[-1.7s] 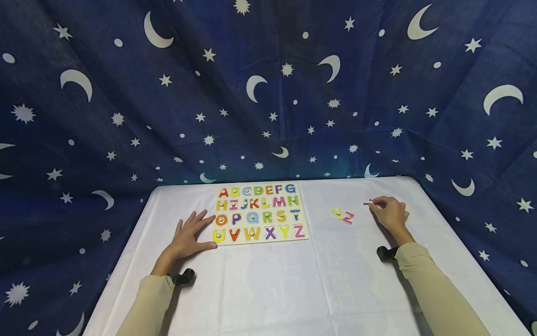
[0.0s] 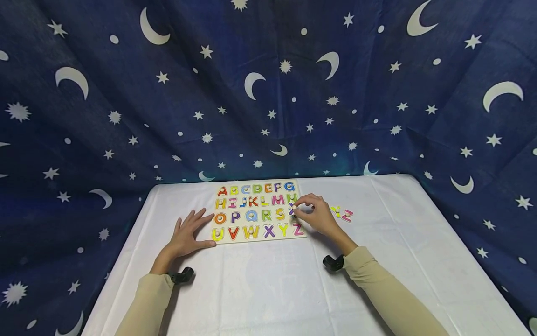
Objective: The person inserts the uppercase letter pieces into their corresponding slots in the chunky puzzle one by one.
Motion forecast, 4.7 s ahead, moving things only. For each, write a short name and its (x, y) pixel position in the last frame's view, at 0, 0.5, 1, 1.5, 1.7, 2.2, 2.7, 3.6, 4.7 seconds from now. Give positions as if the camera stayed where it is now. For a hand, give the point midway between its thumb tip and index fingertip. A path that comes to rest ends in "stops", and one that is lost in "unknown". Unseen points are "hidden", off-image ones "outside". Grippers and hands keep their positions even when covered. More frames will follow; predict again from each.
purple letter X piece: (293, 208) (277, 220) (268, 230) stops
right hand: (296, 209) (280, 221) (270, 231) (269, 231) (270, 231) (270, 232) (271, 229) (341, 210) (351, 217)

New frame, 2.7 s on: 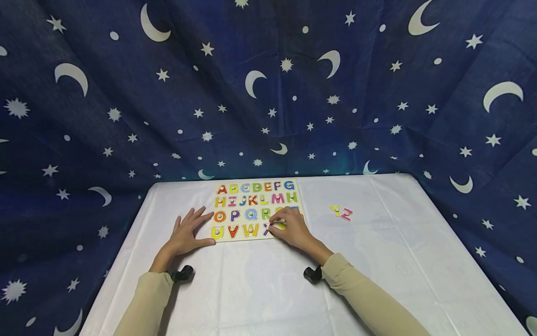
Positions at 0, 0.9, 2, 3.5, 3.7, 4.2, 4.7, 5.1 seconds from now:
pink letter Z piece: (347, 215) hidden (346, 215) (334, 204) (328, 203) (312, 206) (298, 215) (288, 224)
right hand: (271, 227) (340, 209) (350, 216) (337, 205) (330, 204) (314, 207) (301, 215) (290, 224)

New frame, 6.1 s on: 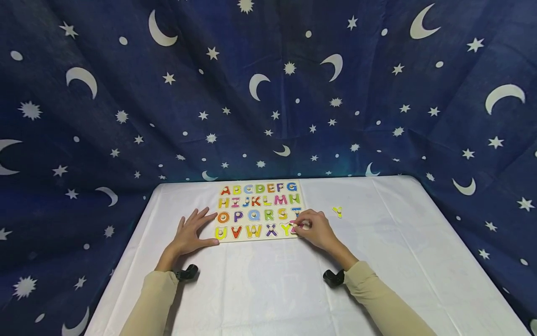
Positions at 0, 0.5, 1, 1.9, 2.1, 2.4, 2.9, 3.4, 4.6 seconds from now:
yellow letter Y piece: (338, 212) (338, 212) (338, 212) (338, 212) (338, 212) (338, 212) (338, 211) (338, 211) (315, 212)
right hand: (296, 228) (297, 228) (297, 228) (301, 231) (301, 231) (301, 230) (320, 217) (344, 212) (319, 215)

